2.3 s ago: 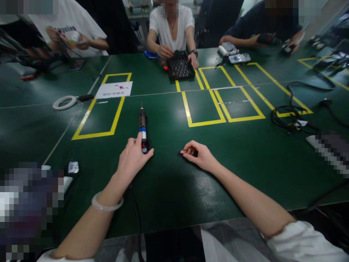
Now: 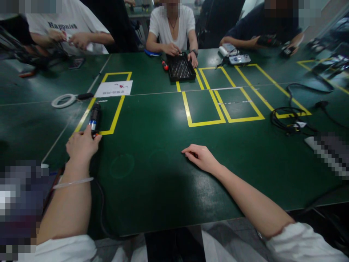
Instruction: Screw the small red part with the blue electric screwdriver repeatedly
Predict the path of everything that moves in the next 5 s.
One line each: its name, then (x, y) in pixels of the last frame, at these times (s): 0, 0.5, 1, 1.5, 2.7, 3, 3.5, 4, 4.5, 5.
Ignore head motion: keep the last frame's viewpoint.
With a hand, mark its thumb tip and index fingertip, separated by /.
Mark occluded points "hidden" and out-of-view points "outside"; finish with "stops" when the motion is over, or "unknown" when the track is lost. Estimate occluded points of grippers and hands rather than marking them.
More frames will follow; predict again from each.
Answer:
blue and black electric screwdriver: (94, 122) (95, 120) (95, 122) (95, 122) (95, 122) (95, 122) (94, 120) (126, 124) (171, 130) (178, 131)
small red part: (98, 135) (99, 136) (145, 136) (180, 155) (183, 154) (182, 154) (181, 154) (181, 153) (185, 146) (185, 147)
left hand: (103, 134)/(92, 129) (106, 136)/(94, 132) (144, 132)/(146, 130) (182, 152)/(184, 145) (182, 155)/(181, 153) (183, 156)/(180, 152) (114, 135)/(100, 128) unknown
right hand: (186, 154)/(182, 154) (186, 154)/(181, 154) (186, 154)/(182, 154) (182, 159)/(183, 156) (182, 158)/(182, 154) (183, 158)/(182, 154) (183, 157)/(182, 154) (183, 156)/(181, 153) (187, 148)/(187, 145) (186, 150)/(186, 147)

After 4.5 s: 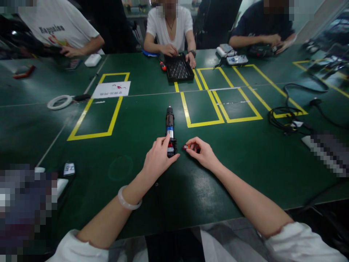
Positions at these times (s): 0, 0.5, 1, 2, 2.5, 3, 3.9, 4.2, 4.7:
blue and black electric screwdriver: (170, 131) (177, 133) (177, 132) (100, 122) (86, 121) (89, 124) stops
small red part: (185, 147) (184, 148) (183, 150) (104, 136) (92, 136) (132, 133) (182, 154) stops
left hand: (177, 155)/(171, 134) (183, 158)/(178, 137) (184, 153)/(178, 134) (109, 135)/(97, 127) (99, 134)/(84, 129) (132, 133)/(131, 130) (183, 153)/(181, 157) (182, 156)/(180, 151) (164, 150)/(164, 141)
right hand: (186, 149)/(187, 146) (186, 151)/(185, 148) (191, 149)/(186, 144) (190, 151)/(185, 140) (189, 151)/(184, 142) (188, 151)/(183, 144) (182, 158)/(182, 154) stops

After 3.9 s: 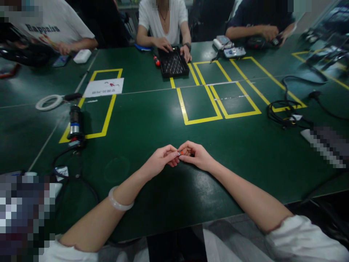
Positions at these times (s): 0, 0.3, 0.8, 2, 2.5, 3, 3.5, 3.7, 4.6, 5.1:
blue and black electric screwdriver: (75, 126) (75, 126) (75, 126) (131, 132) (172, 135) (173, 135) (175, 133) (175, 133) (171, 132) (169, 134)
left hand: (180, 152)/(179, 156) (180, 155)/(177, 150) (160, 149)/(160, 140) (144, 146)/(134, 132) (182, 161)/(175, 136) (181, 165)/(177, 139) (184, 155)/(178, 136) (184, 154)/(178, 135) (179, 156)/(175, 138) (178, 158)/(175, 139)
right hand: (179, 157)/(179, 153) (179, 155)/(180, 150) (181, 156)/(180, 151) (180, 156)/(180, 151) (186, 153)/(185, 150) (185, 154)/(181, 151) (186, 152)/(186, 154) (187, 151)/(186, 154) (184, 152)/(180, 155) (184, 153)/(179, 155)

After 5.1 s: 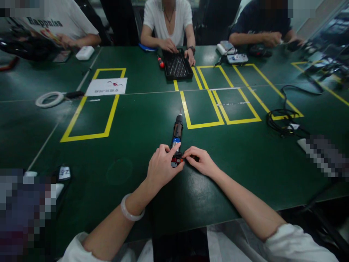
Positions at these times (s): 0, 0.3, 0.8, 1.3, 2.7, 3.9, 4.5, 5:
blue and black electric screwdriver: (177, 141) (167, 137) (104, 126) (84, 124) (91, 123) (91, 123) (91, 123) (85, 123)
small red part: (182, 159) (172, 154) (111, 139) (91, 137) (184, 154) stops
left hand: (182, 162)/(179, 144) (172, 156)/(168, 139) (115, 140)/(104, 128) (98, 138)/(84, 138) (181, 150)/(182, 159) (184, 158)/(182, 155) (179, 153)/(178, 146) (102, 138)/(83, 129)
right hand: (187, 158)/(183, 159) (188, 157)/(183, 159) (188, 157)/(182, 159) (186, 156)/(182, 157) (186, 158)/(184, 154) stops

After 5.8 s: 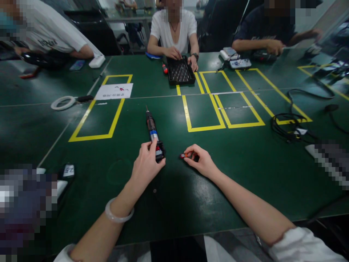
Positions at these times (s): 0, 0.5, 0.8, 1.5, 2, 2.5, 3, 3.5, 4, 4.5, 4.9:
blue and black electric screwdriver: (154, 135) (177, 140) (176, 141) (176, 138) (144, 130) (97, 123) (92, 122) stops
small red part: (183, 156) (187, 155) (185, 157) (181, 155) (148, 145) (102, 135) (95, 134) (175, 156) (181, 160) stops
left hand: (162, 158)/(157, 139) (179, 169)/(180, 147) (181, 169)/(180, 146) (181, 158)/(179, 143) (150, 145)/(147, 133) (108, 133)/(100, 127) (101, 135)/(90, 136) (175, 158)/(180, 144) (179, 155)/(179, 161) (182, 163)/(180, 157) (182, 162)/(180, 159)
right hand: (185, 159)/(185, 155) (190, 159)/(188, 156) (188, 160)/(185, 158) (190, 159)/(179, 150) (190, 158)/(182, 148) (190, 159)/(181, 149) (188, 159)/(180, 151) (183, 163)/(179, 156) (182, 161)/(183, 159) stops

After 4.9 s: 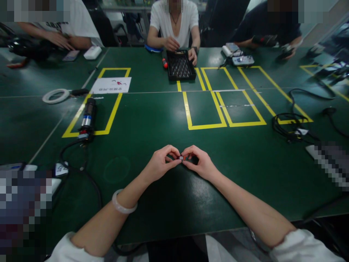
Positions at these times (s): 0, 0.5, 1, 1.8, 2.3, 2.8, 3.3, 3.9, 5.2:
blue and black electric screwdriver: (88, 119) (88, 119) (98, 122) (180, 135) (180, 135) (180, 134) (162, 129) (93, 118) (89, 121)
small red part: (181, 158) (181, 159) (181, 158) (187, 151) (184, 152) (184, 151) (163, 146) (98, 131) (181, 160)
left hand: (182, 161)/(180, 158) (115, 130)/(96, 118) (112, 138)/(104, 133) (186, 160)/(177, 139) (187, 159)/(177, 139) (187, 154)/(177, 136) (164, 148)/(158, 131) (103, 131)/(91, 129) (183, 161)/(185, 142)
right hand: (184, 162)/(182, 157) (185, 161)/(182, 157) (185, 161)/(183, 156) (190, 154)/(188, 152) (187, 154)/(184, 154) (193, 152)/(187, 150) (191, 154)/(185, 153) (189, 155)/(184, 155) (182, 167)/(178, 157)

